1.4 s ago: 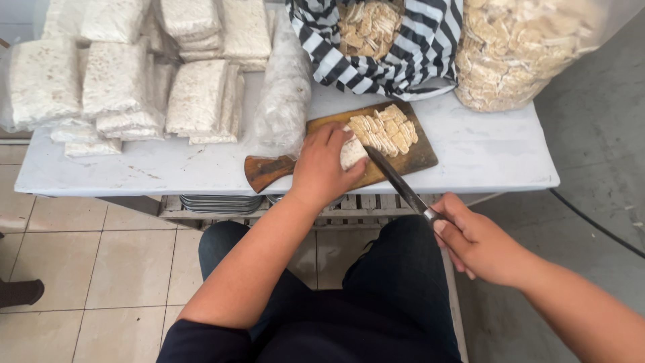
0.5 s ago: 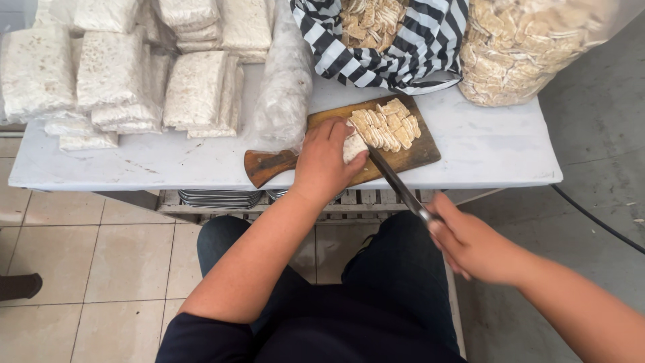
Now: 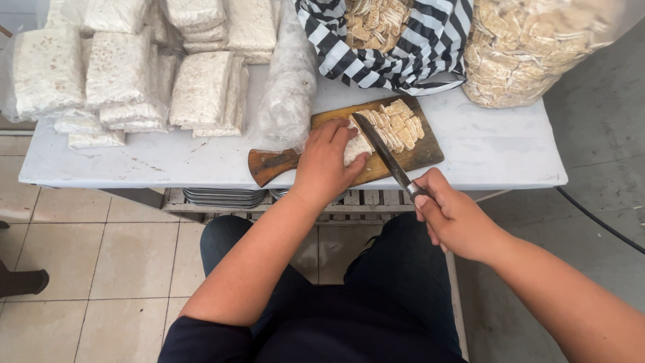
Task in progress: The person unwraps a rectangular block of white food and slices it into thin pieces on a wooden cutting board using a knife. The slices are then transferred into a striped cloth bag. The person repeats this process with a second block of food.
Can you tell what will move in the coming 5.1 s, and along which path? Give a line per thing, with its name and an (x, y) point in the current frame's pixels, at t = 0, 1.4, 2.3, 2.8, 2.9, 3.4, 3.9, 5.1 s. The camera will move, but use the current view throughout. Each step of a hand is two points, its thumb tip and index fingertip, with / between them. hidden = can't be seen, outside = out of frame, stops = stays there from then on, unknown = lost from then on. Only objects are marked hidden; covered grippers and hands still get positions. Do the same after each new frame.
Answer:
knife with wooden handle: (393, 166) (387, 168) (414, 190) (371, 159) (372, 158) (395, 177) (373, 164) (389, 167)
right hand: (418, 202)/(414, 194) (409, 199)/(394, 159) (440, 225)/(422, 186) (390, 183)/(373, 150) (391, 185)/(374, 151) (422, 211)/(402, 172) (391, 189)/(375, 157) (409, 197)/(393, 161)

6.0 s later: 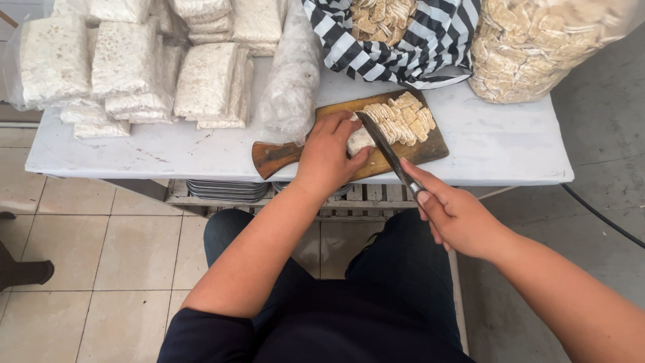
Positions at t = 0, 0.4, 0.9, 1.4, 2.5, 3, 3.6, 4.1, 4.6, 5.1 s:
knife with wooden handle: (397, 166) (391, 167) (398, 167) (380, 154) (386, 164) (396, 168) (391, 175) (388, 165) (399, 185) (384, 166)
left hand: (367, 150)/(358, 124) (367, 150)/(357, 123) (366, 148)/(355, 124) (365, 148)/(355, 123) (364, 147)/(355, 125) (361, 148)/(354, 126) (359, 146)/(353, 127) (358, 148)/(353, 128) (358, 146)/(350, 128) (353, 145)/(350, 130)
right hand: (417, 197)/(401, 161) (411, 193)/(393, 158) (419, 199)/(403, 161) (399, 179)/(381, 146) (403, 185)/(384, 152) (419, 201)/(403, 162) (414, 202)/(393, 166) (407, 194)/(391, 157) (422, 214)/(402, 177) (403, 195)/(387, 159)

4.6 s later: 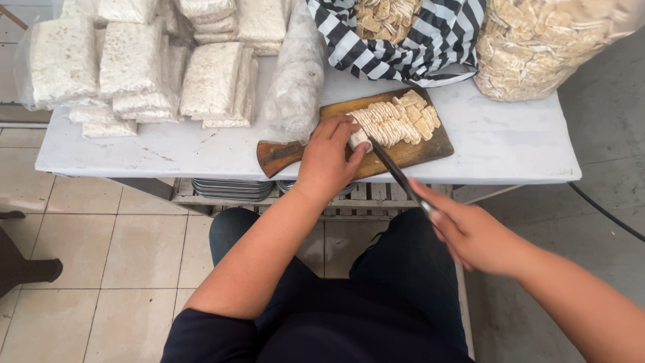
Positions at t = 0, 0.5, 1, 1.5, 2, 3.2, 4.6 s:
knife with wooden handle: (405, 185) (390, 165) (408, 190) (390, 166) (398, 183) (414, 197) (390, 171)
left hand: (364, 145)/(356, 127) (359, 144)/(356, 129) (361, 143)/(355, 130) (358, 143)/(354, 129) (357, 141)/(349, 131) (356, 143)/(349, 134) (351, 144)/(349, 135)
right hand: (428, 213)/(408, 176) (410, 194)/(393, 158) (433, 218)/(411, 181) (413, 197)/(396, 159) (422, 210)/(399, 175) (442, 230)/(419, 191) (415, 203)/(398, 165)

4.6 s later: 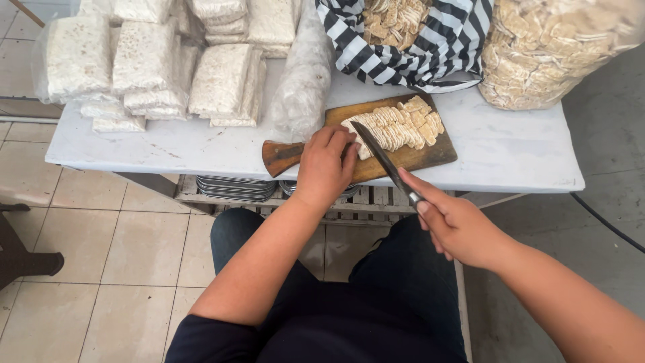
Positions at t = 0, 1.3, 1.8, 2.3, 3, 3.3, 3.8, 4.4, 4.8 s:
knife with wooden handle: (393, 174) (417, 197) (388, 171) (389, 177) (392, 177) (392, 175) (389, 175) (371, 156) (394, 183)
right hand: (417, 207)/(401, 169) (448, 227)/(425, 192) (412, 204)/(394, 167) (414, 203)/(395, 167) (418, 214)/(401, 176) (416, 211)/(400, 173) (412, 210)/(397, 171) (395, 187)/(378, 151) (419, 214)/(401, 178)

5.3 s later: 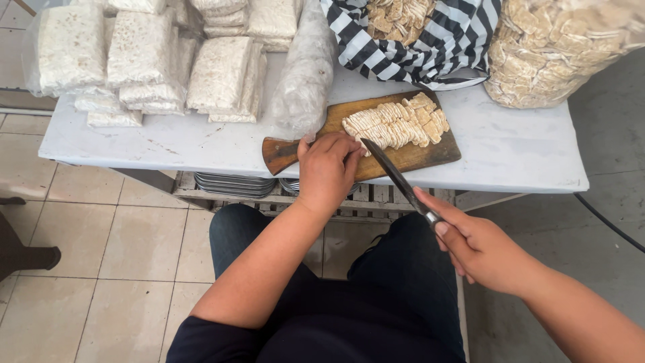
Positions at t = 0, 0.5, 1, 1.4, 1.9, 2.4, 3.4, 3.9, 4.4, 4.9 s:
knife with wooden handle: (407, 193) (389, 178) (422, 208) (444, 200) (467, 191) (513, 175) (378, 22) (410, 12) (445, 7) (469, 95)
wooden cutting board: (382, 137) (382, 137) (382, 137) (381, 135) (371, 142) (398, 146) (330, 2) (322, 1) (326, 89) (380, 140)
pile of thin tempeh slices: (397, 123) (397, 123) (397, 123) (397, 123) (392, 125) (417, 123) outside outside stops
left hand: (360, 152)/(356, 151) (360, 152)/(357, 152) (356, 151)/(355, 147) (319, 166)/(313, 131) (314, 169)/(302, 148) (327, 178)/(318, 145) (300, 12)/outside (263, 13)/outside (242, 114)/(231, 83) (327, 163)/(321, 131)
right hand: (435, 228)/(415, 189) (412, 208)/(395, 172) (453, 237)/(429, 202) (475, 235)/(454, 194) (490, 224)/(479, 188) (531, 220)/(531, 177) (410, 33)/(383, 9) (439, 19)/(417, 1) (467, 23)/outside (492, 126)/(483, 88)

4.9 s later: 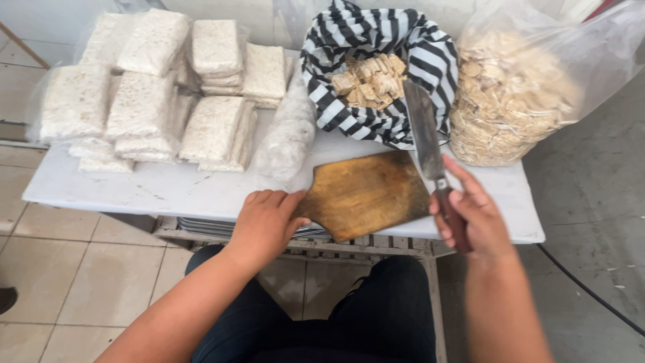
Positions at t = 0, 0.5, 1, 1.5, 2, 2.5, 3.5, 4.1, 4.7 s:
knife with wooden handle: (433, 163) (423, 173) (431, 174) (434, 176) (436, 175) (433, 174) (423, 171) (411, 183) (347, 223)
pile of thin tempeh slices: (371, 79) (371, 79) (378, 78) (380, 80) (382, 82) (379, 81) (358, 84) stops
plastic-wrapped white tempeh block: (140, 105) (140, 105) (140, 105) (140, 105) (140, 105) (140, 105) (145, 114) (176, 113) (300, 144)
left hand: (306, 221)/(301, 191) (334, 156)/(334, 143) (334, 100)/(338, 83) (375, 72)/(363, 53) (377, 72)/(365, 47) (358, 69)/(357, 62) (178, 127)/(129, 108) (144, 136)/(146, 123) (284, 154)/(284, 138)
right hand: (454, 192)/(446, 157) (438, 200)/(434, 170) (444, 201)/(441, 172) (448, 203)/(446, 173) (449, 201)/(445, 172) (448, 201)/(444, 172) (433, 200)/(433, 168) (420, 218)/(408, 191) (373, 256)/(365, 250)

